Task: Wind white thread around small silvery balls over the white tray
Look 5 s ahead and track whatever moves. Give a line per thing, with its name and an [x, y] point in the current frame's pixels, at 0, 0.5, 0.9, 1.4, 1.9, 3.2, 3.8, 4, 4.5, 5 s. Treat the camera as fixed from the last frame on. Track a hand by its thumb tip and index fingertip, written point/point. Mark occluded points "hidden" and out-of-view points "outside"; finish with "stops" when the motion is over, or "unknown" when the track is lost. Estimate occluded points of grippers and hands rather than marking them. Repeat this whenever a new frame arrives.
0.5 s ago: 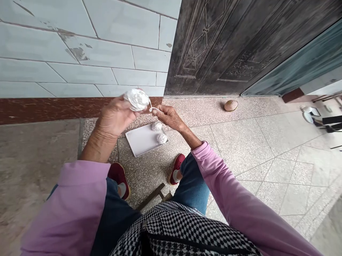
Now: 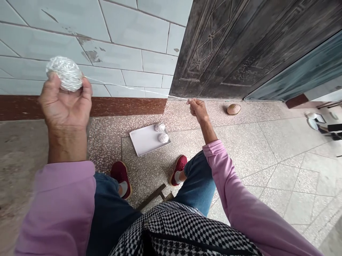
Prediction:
large ball of white thread: [65, 73] [7, 78] [18, 75] [25, 77] [120, 105] [152, 98] [154, 106] [164, 113] [154, 101] [162, 117]
small silvery-white thread ball: [164, 138] [164, 138] [164, 138] [139, 146] [141, 146] stops
left hand: [67, 67]/[63, 77] outside/[10, 73] [1, 66]/[11, 74] [19, 70]/[21, 81] [125, 108]/[121, 103] [155, 98]/[151, 95] [160, 112]/[155, 102] [164, 117]/[164, 109] [157, 107]/[151, 97] [162, 124]/[165, 114]
right hand: [182, 93]/[189, 104] [178, 103]/[185, 106] [85, 51]/[99, 64] [178, 85]/[183, 91] [199, 105]/[201, 106] [161, 104]/[159, 101] [158, 103]/[160, 114] [164, 99]/[171, 111] [151, 107]/[159, 118] [162, 97]/[171, 110]

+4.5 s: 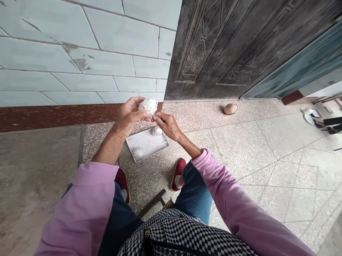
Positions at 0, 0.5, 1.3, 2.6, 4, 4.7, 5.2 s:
large ball of white thread: [149, 107] [158, 123] [148, 111] [139, 109] [145, 111] [157, 122] [145, 110]
left hand: [151, 113]/[145, 103] [157, 131]/[161, 119] [153, 117]/[149, 108] [144, 108]/[133, 104] [147, 114]/[138, 105] [156, 127]/[157, 113] [150, 115]/[140, 106]
right hand: [145, 113]/[154, 124] [157, 102]/[166, 115] [146, 122]/[155, 129] [141, 131]/[149, 137] [146, 128]/[155, 131] [152, 107]/[162, 116] [141, 124]/[154, 131]

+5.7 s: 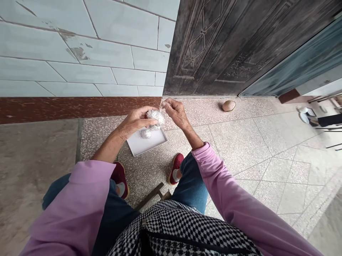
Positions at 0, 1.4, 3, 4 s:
large ball of white thread: [155, 117] [155, 113] [153, 106] [159, 107]
left hand: [158, 122]/[157, 113] [158, 121]/[153, 106] [154, 111]/[150, 103] [165, 113]/[160, 107]
right hand: [156, 99]/[164, 110] [150, 100]/[165, 111] [142, 107]/[152, 110] [152, 107]/[164, 112]

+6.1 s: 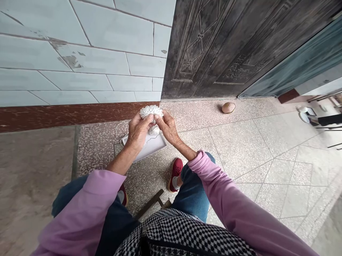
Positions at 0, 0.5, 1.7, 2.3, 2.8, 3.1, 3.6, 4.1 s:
large ball of white thread: [151, 112] [139, 108] [150, 115] [157, 125] [150, 113] [147, 113] [156, 125] [156, 120]
left hand: [156, 113]/[150, 112] [144, 107]/[138, 108] [152, 116]/[148, 112] [160, 127]/[156, 124] [153, 116]/[146, 110] [153, 119]/[145, 112] [158, 123]/[155, 126] [161, 125]/[156, 118]
right hand: [149, 112]/[158, 119] [146, 117]/[151, 123] [149, 124]/[155, 127] [155, 110]/[165, 121] [145, 119]/[156, 127] [145, 116]/[154, 127] [148, 108]/[164, 119] [152, 104]/[164, 118]

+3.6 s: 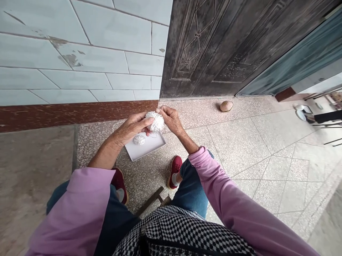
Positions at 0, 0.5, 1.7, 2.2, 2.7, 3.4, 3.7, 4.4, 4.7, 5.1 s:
large ball of white thread: [154, 122] [155, 117] [148, 111] [150, 113] [152, 116] [150, 115] [155, 120] [146, 110] [153, 121] [152, 115]
left hand: [157, 120]/[154, 123] [160, 122]/[155, 116] [152, 114]/[144, 106] [157, 119]/[151, 114] [153, 119]/[149, 112] [155, 123]/[149, 111] [156, 127]/[156, 115] [153, 117]/[139, 106] [158, 129]/[155, 116] [155, 123]/[148, 110]
right hand: [146, 106]/[163, 117] [151, 102]/[163, 115] [145, 109]/[158, 121] [150, 107]/[161, 119] [147, 105]/[159, 119] [153, 104]/[161, 117] [153, 104]/[164, 115] [143, 116]/[155, 124] [150, 109]/[164, 118] [148, 105]/[162, 118]

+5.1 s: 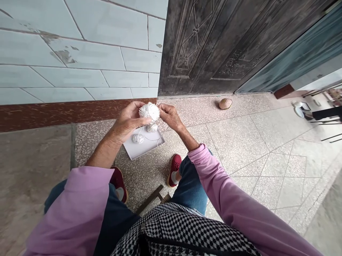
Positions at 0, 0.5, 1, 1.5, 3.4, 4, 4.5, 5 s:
large ball of white thread: [150, 112] [144, 106] [153, 124] [149, 118] hidden [117, 103] [139, 111] [155, 119]
left hand: [153, 121]/[145, 107] [151, 113]/[139, 103] [154, 129]/[154, 118] [157, 122]/[152, 115] unknown
right hand: [146, 102]/[161, 116] [140, 114]/[155, 123] [140, 113]/[160, 119] [139, 111]/[159, 116] [201, 105]/[205, 108] [123, 118]/[127, 109] [138, 108]/[150, 118] [145, 104]/[160, 110]

